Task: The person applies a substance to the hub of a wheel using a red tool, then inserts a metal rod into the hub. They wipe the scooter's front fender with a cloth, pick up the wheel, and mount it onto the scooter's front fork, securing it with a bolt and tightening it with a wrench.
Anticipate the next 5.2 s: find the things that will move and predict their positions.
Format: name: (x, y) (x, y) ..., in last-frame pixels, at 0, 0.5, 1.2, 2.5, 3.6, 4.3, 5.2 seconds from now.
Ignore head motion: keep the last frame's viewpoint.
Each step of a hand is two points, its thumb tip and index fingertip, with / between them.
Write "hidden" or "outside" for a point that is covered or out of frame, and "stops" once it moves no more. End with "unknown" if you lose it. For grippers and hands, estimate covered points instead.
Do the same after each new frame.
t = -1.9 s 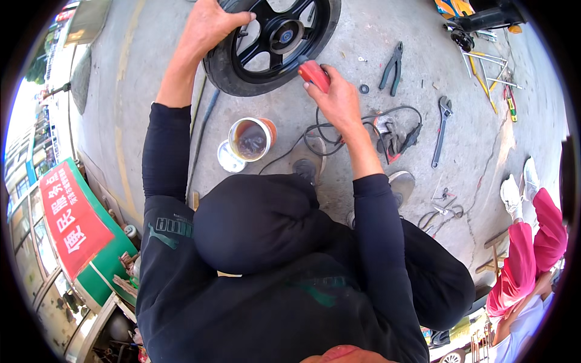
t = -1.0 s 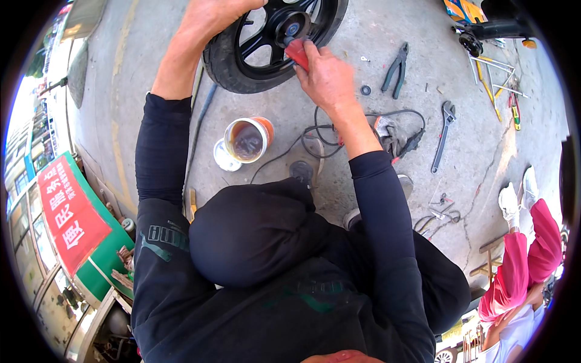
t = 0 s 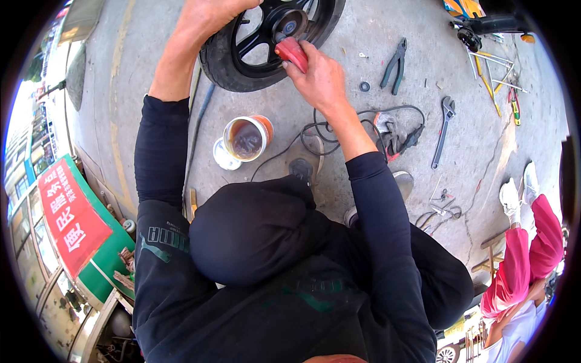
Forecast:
red corded rotary tool: (292, 54) (297, 56) (314, 43) (322, 32) (321, 32) (322, 28) (306, 36)
right hand: (289, 66)/(304, 45) (294, 67)/(308, 47) (312, 56)/(325, 33) (323, 48)/(336, 23) (317, 45)/(337, 22) (317, 38)/(333, 24) (303, 49)/(319, 28)

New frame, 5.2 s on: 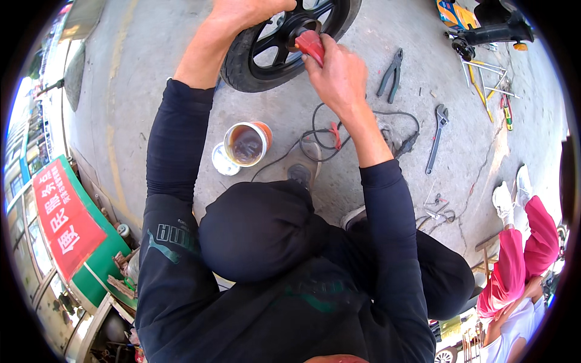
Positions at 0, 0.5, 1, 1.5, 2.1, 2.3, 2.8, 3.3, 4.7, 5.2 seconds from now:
black scooter wheel with tire: (291, 29) (293, 31) (294, 32) (295, 33) (295, 32) (295, 33) (296, 33) (298, 33) (278, 19) (285, 11)
red corded rotary tool: (310, 45) (304, 60) (305, 63) (320, 58) (319, 55) (322, 55) (330, 45) (323, 47) (382, 69) (382, 70)
right hand: (307, 58)/(322, 38) (301, 74)/(317, 52) (301, 75)/(317, 54) (314, 69)/(331, 51) (313, 68)/(329, 50) (317, 64)/(333, 48) (322, 55)/(339, 41) (314, 57)/(330, 39) (383, 79)/(383, 79) (394, 83)/(386, 85)

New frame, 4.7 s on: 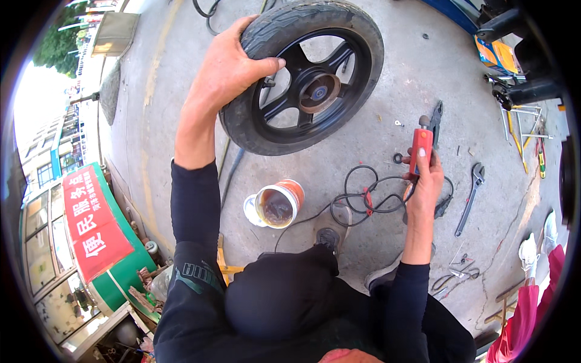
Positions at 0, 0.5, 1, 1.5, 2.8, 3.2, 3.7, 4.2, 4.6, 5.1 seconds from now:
black scooter wheel with tire: (307, 83) (313, 76) (321, 83) (314, 76) (330, 116) (334, 118) (334, 116) (335, 121) (333, 123) (338, 124)
red corded rotary tool: (421, 148) (425, 161) (435, 171) (486, 240) (476, 241) stops
left hand: (278, 63)/(264, 25) (288, 56)/(268, 18) (299, 37)/outside (285, 34)/(269, 3) (362, 46)/(342, 27) (368, 51)/(350, 32) (366, 51)/(354, 32) (355, 56)/(341, 32) (351, 61)/(339, 31) (363, 62)/(351, 33)
right hand: (421, 148)/(421, 142) (432, 153)/(423, 149) (438, 158)/(431, 162) (478, 234)/(480, 237) (380, 128)/(357, 101) (346, 149)/(342, 113) (385, 106)/(362, 86) (330, 148)/(322, 124) (328, 143)/(324, 118) (380, 109)/(354, 87)

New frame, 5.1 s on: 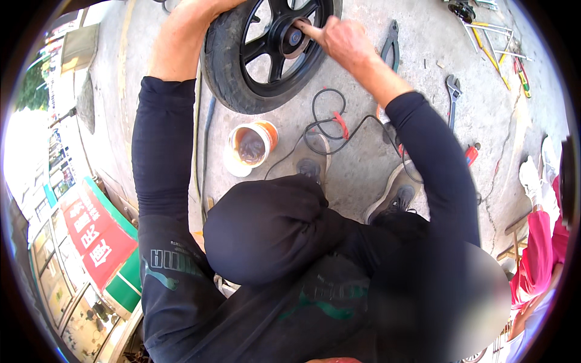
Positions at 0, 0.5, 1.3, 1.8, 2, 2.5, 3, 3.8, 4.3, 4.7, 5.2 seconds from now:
black scooter wheel with tire: (274, 40) (269, 44) (308, 28) outside outside (234, 40) (250, 63) (257, 50) (256, 55) (262, 54) (279, 56)
small black seal ring: (361, 77) (361, 77) (361, 77) (361, 77) (361, 77) (361, 76) (362, 80) (364, 85) (369, 91) (364, 75) (296, 64)
left hand: outside (242, 27)/outside (284, 59)/(328, 43) outside outside (200, 77)/(194, 44) (255, 108)/(269, 77) (276, 94)/(296, 66) (263, 103)/(292, 84) (277, 101)/(301, 75) (293, 101)/(293, 82)
right hand: (327, 33)/(296, 18) (367, 70)/(362, 68) (435, 81)/(429, 78) (430, 91)/(426, 90) (419, 91)/(417, 89) (365, 80)/(364, 71) (364, 82)/(368, 76) (364, 84)/(368, 84) (369, 90)/(372, 90) (366, 73)/(368, 72) (298, 68)/(299, 62)

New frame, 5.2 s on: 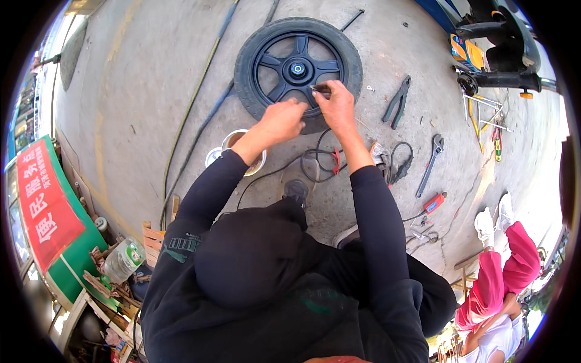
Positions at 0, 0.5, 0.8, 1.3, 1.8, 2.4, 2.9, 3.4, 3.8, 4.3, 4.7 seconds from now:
small black seal ring: (317, 89) (299, 70) (299, 69) (299, 71) (300, 69) (291, 70) (292, 77) (291, 73) (289, 70) (285, 68) (276, 62)
left hand: (299, 122)/(304, 103) (291, 77)/(285, 67) (296, 74)/(291, 65) (297, 71)/(297, 65) (295, 68)/(298, 67) (290, 72)/(293, 65) (288, 77)/(291, 70) (287, 71)/(292, 67) (286, 68)/(290, 68) (295, 71)/(291, 62) (273, 57)/(277, 60)
right hand: (316, 92)/(318, 87) (302, 76)/(302, 60) (309, 75)/(313, 59) (302, 70)/(304, 67) (299, 67)/(301, 67) (293, 73)/(297, 66) (293, 79)/(296, 72) (296, 69)/(294, 68) (293, 66)/(294, 69) (314, 99)/(318, 87) (482, 189)/(484, 176)

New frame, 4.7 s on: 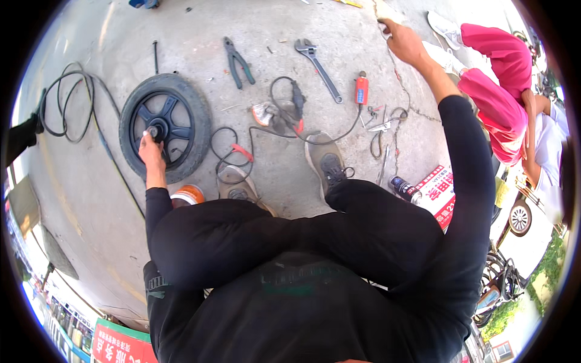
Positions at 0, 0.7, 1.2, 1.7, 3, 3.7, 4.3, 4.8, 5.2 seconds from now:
red corded rotary tool: (361, 89) (366, 89) (377, 77) (115, 196) (235, 246) (249, 257) (278, 298) (269, 302) hidden
left hand: (145, 133)/(151, 131) (274, 193)/(265, 184) (245, 170)/(224, 156) (197, 285)/(173, 264) (247, 244)/(234, 245) (265, 256)/(245, 259) (279, 300)/(274, 294) (260, 295)/(254, 292) (275, 281)/(271, 279)
right hand: (385, 36)/(376, 24) (362, 86)/(373, 87) (378, 66)/(376, 62) (114, 198)/(97, 147) (232, 175)/(224, 159) (231, 244)/(223, 246) (221, 194)/(208, 175) (286, 120)/(277, 105) (268, 113)/(266, 109)

